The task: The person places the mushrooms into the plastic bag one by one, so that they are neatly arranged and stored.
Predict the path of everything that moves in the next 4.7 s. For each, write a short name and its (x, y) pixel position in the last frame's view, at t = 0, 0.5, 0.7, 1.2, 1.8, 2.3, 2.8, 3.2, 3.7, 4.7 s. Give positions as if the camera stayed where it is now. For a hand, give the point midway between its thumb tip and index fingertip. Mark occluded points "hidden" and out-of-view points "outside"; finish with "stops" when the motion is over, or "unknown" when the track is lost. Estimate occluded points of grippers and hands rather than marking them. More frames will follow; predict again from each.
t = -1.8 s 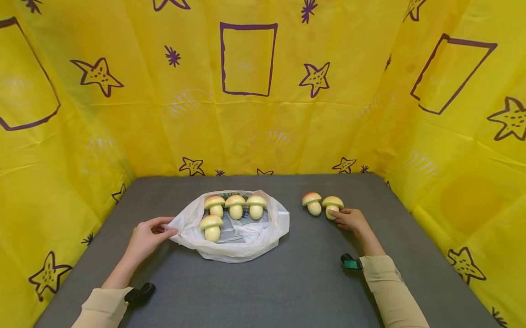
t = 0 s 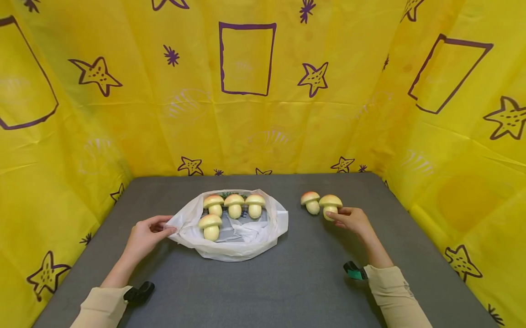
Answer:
yellow mushroom with orange-tinted cap: (330, 206) (321, 207) (318, 207) (306, 206) (293, 207) (281, 206) (271, 205) (263, 204) (253, 205) (235, 215)
right hand: (329, 214) (319, 215) (316, 215) (305, 215) (291, 217) (280, 215) (270, 215) (261, 215) (251, 217) (233, 228)

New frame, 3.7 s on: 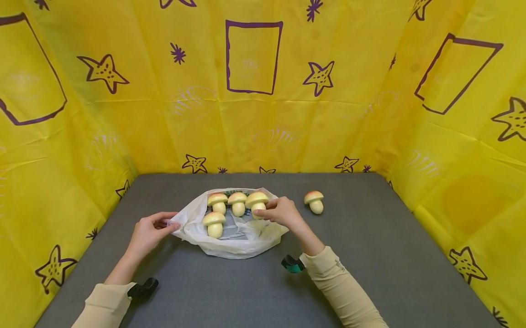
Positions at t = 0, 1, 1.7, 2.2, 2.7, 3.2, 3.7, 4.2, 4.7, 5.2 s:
yellow mushroom with orange-tinted cap: (257, 203) (240, 213) (237, 222) stops
right hand: (255, 215) (237, 226) (235, 234) (234, 236) (234, 235) (238, 231) (251, 217) (267, 209) (286, 202) (302, 201)

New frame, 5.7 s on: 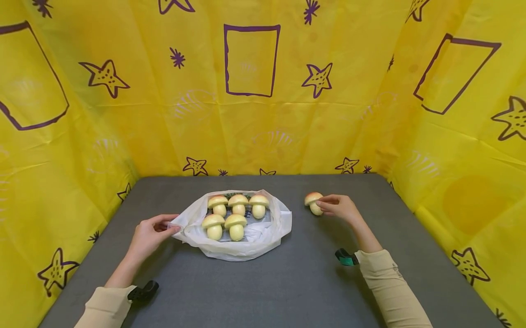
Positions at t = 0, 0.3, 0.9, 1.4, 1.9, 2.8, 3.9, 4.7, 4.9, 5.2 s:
yellow mushroom with red-tinted cap: (314, 203) (314, 203) (314, 203) (314, 203) (313, 204) (314, 206) (307, 203) (298, 208) (296, 209) (291, 210)
right hand: (316, 202) (322, 203) (322, 206) (317, 206) (314, 208) (314, 212) (306, 211) (297, 217) (294, 218) (290, 218)

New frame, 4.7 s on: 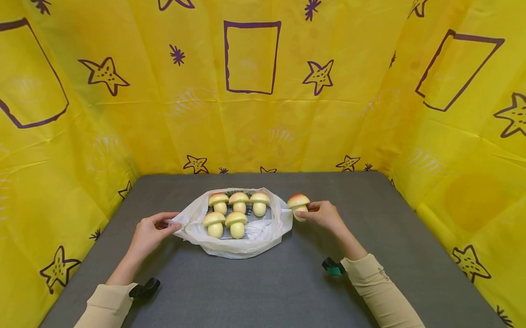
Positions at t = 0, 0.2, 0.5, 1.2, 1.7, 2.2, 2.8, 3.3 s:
yellow mushroom with red-tinted cap: (299, 206) (297, 207) (292, 208) (279, 208) (271, 208) (262, 211) (258, 216) (257, 221)
right hand: (298, 215) (295, 216) (291, 216) (278, 216) (269, 217) (260, 220) (256, 226) (255, 233)

